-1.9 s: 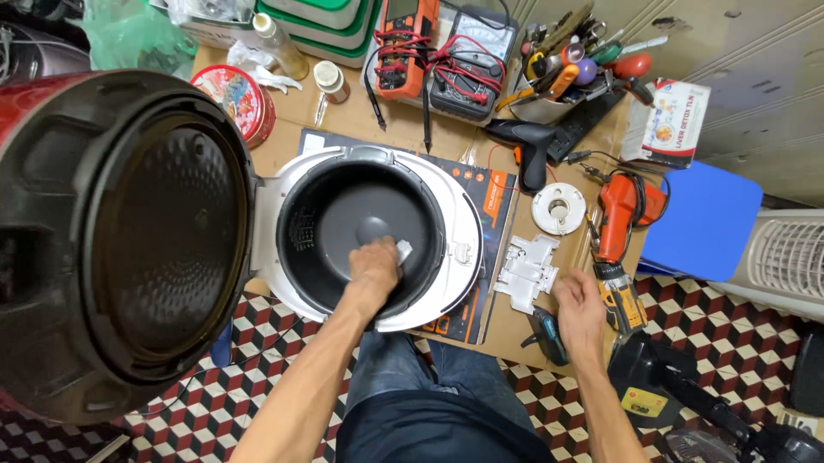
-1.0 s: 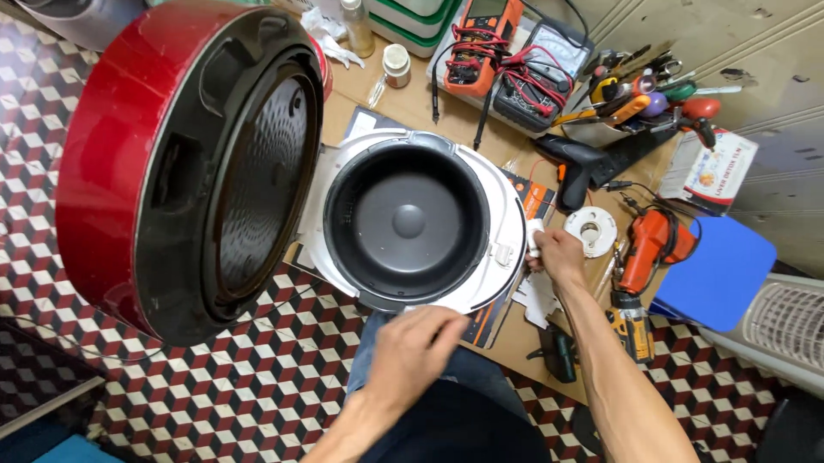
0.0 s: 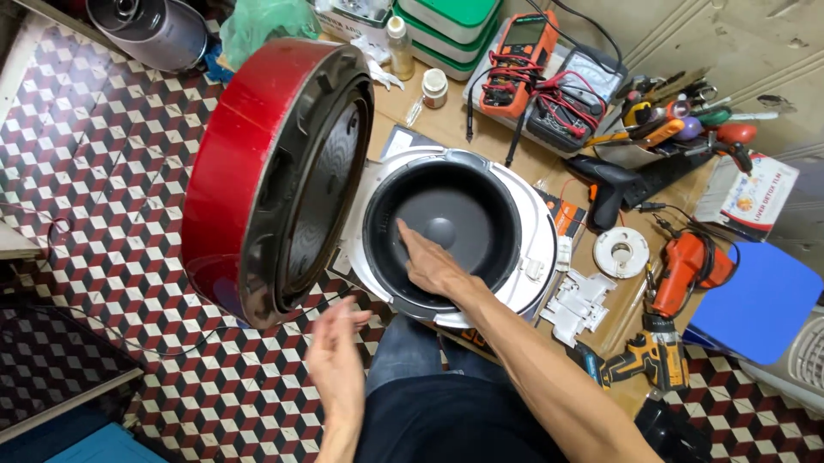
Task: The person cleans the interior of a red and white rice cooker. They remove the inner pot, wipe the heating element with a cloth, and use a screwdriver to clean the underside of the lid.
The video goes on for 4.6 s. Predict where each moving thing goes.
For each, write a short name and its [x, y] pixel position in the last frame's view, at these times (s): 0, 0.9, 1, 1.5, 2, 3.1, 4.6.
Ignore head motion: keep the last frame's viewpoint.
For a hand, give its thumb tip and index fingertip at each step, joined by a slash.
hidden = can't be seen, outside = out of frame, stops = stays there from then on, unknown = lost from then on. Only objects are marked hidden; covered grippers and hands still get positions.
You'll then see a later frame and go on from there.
dark grey inner pot: [440, 234] [440, 234] [440, 234] [440, 234] [440, 234] [440, 234] [430, 248]
left hand: [343, 312]/[351, 299] [368, 305]/[370, 290] [387, 299]/[392, 284] [431, 270]/[421, 243] [439, 259]/[419, 213] [439, 330]/[441, 310] [397, 313]/[401, 315]
right hand: [412, 263]/[401, 219] [497, 312]/[487, 310] [515, 320]/[513, 322] [529, 290]/[565, 264] [518, 283]/[553, 254] [486, 199]/[503, 163] [470, 166]/[470, 162]

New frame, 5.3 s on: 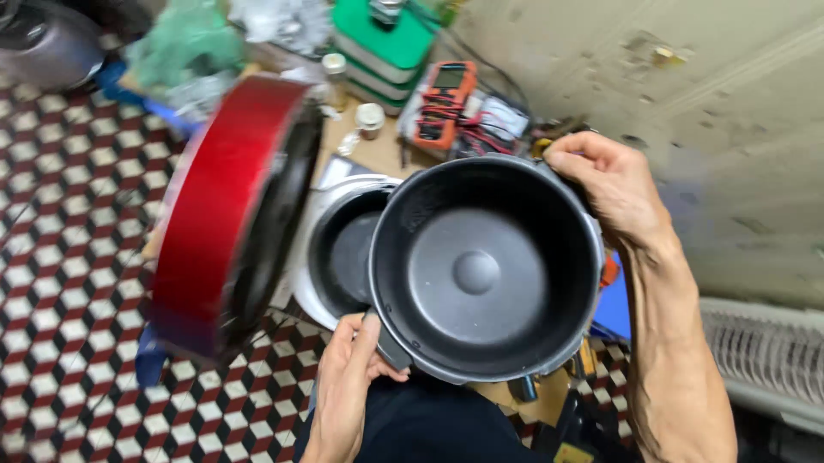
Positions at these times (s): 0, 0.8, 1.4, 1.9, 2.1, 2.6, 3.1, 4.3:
dark grey inner pot: [484, 270] [594, 321] [675, 326] [676, 298] [491, 223] [397, 256] [384, 263] [390, 264]
left hand: [372, 317]/[393, 327] [486, 291]/[491, 315] outside [702, 456]/[710, 457] [473, 299]/[445, 286] [345, 345]/[349, 356] [332, 337]/[349, 345] [343, 341]/[362, 347]
right hand: [553, 158]/[547, 157] [729, 274]/[723, 266] [654, 238]/[641, 231] [627, 220]/[616, 214] [589, 182]/[576, 175] [429, 166]/[425, 172] [401, 191]/[408, 183] [376, 307]/[387, 307]

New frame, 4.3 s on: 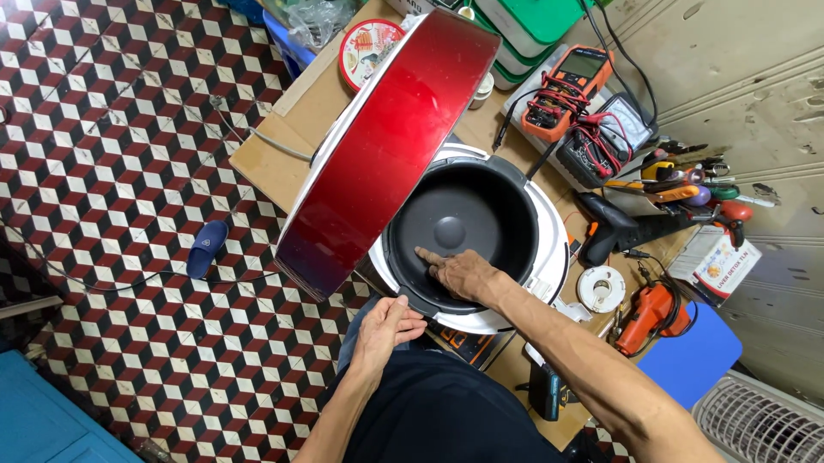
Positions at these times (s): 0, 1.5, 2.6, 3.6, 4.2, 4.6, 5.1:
red and white rice cooker with hinged lid: [386, 193] [386, 193] [386, 193] [386, 193] [405, 184] [477, 213] [476, 225]
left hand: [401, 295]/[415, 307] [410, 282]/[414, 308] [417, 289]/[420, 313] [190, 210]/[208, 194] [327, 209]/[344, 126] [544, 328]/[537, 239] [539, 325]/[541, 259]
right hand: [434, 273]/[443, 276] [501, 178]/[511, 160] [499, 182]/[508, 166] [520, 283]/[531, 257] [463, 323]/[487, 287] [569, 336]/[566, 312] [580, 323]/[591, 300]

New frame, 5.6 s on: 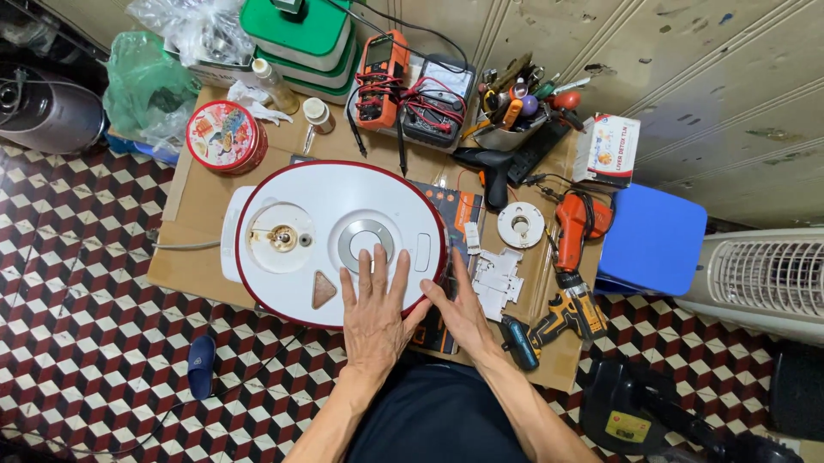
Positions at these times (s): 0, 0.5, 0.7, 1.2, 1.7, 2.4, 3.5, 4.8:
red and white rice cooker with hinged lid: [340, 242] [340, 242] [337, 253] [346, 258] [342, 255] [345, 254] stops
left hand: [429, 305]/[402, 256] [394, 344]/[381, 309] [374, 287]/[347, 248] [368, 288]/[380, 227] [280, 229]/[273, 188] [284, 266]/[276, 243] [305, 265]/[286, 241] [288, 279]/[269, 250]
right hand: [427, 286]/[453, 249] [426, 285]/[448, 254] [429, 290]/[454, 259] [438, 296]/[466, 280] [402, 321]/[418, 305] [397, 323]/[402, 310] [435, 296]/[439, 283] [301, 253]/[287, 230]

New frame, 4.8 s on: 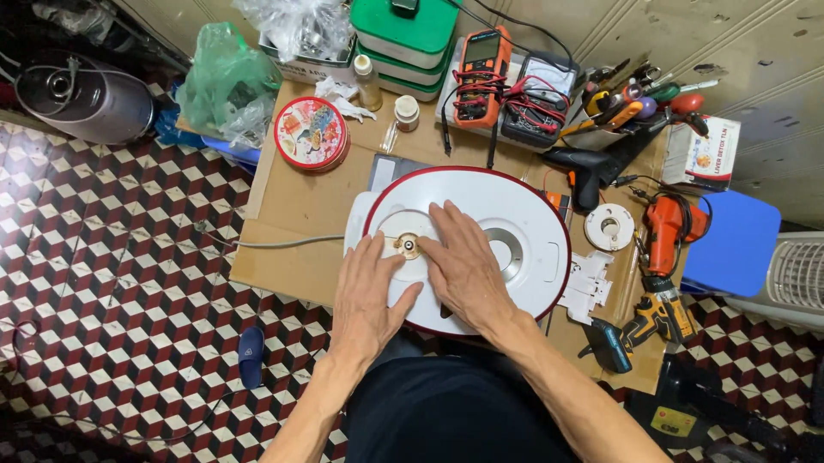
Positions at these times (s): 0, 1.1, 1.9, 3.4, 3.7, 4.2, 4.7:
metal tweezers: hidden hidden hidden hidden [612, 135] [529, 183] [514, 214]
left hand: [417, 287]/[399, 256] [397, 280]/[377, 241] [391, 277]/[372, 232] [532, 265]/[528, 232] [546, 263]/[542, 230] [511, 181]/[507, 135] [413, 159]/[415, 156]
right hand: [433, 261]/[420, 236] [416, 268]/[417, 268] [430, 253]/[425, 245] [588, 127]/[582, 135] [606, 129]/[605, 136] [562, 176]/[550, 181] [526, 204]/[516, 206]

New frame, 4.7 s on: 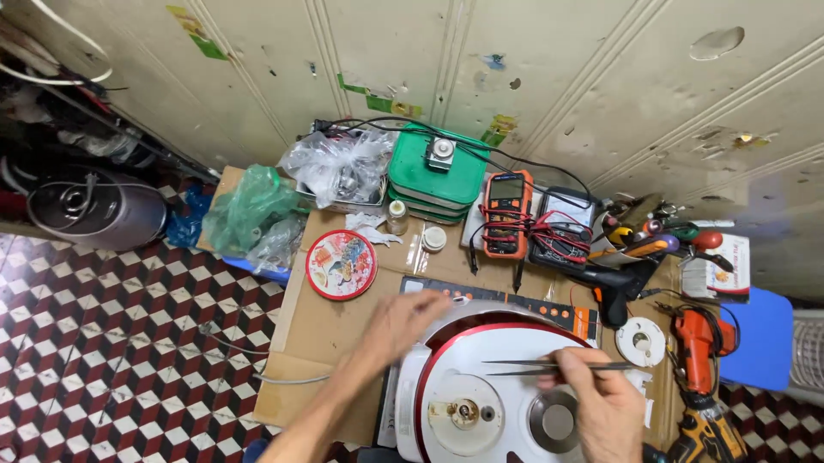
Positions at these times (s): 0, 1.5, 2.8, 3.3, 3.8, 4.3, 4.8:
metal tweezers: [556, 368] [554, 421] [510, 403] [514, 376] outside outside outside
white tissue: [371, 229] [466, 369] [439, 369] [433, 419] [419, 270] [405, 258] [379, 248]
torn piece of white tissue: hidden hidden hidden [497, 308] [650, 400] [642, 422] [592, 427]
left hand: [450, 314]/[449, 304] [485, 411]/[485, 377] [438, 410]/[427, 361] [435, 417]/[446, 415] [428, 262]/[431, 257] [419, 274]/[424, 260] [381, 267]/[379, 242]
right hand: [568, 359]/[556, 357] [515, 405]/[496, 407] [491, 355]/[459, 364] [523, 317]/[511, 319] [652, 408]/[620, 403] [634, 449]/[616, 433] [588, 449]/[568, 438]

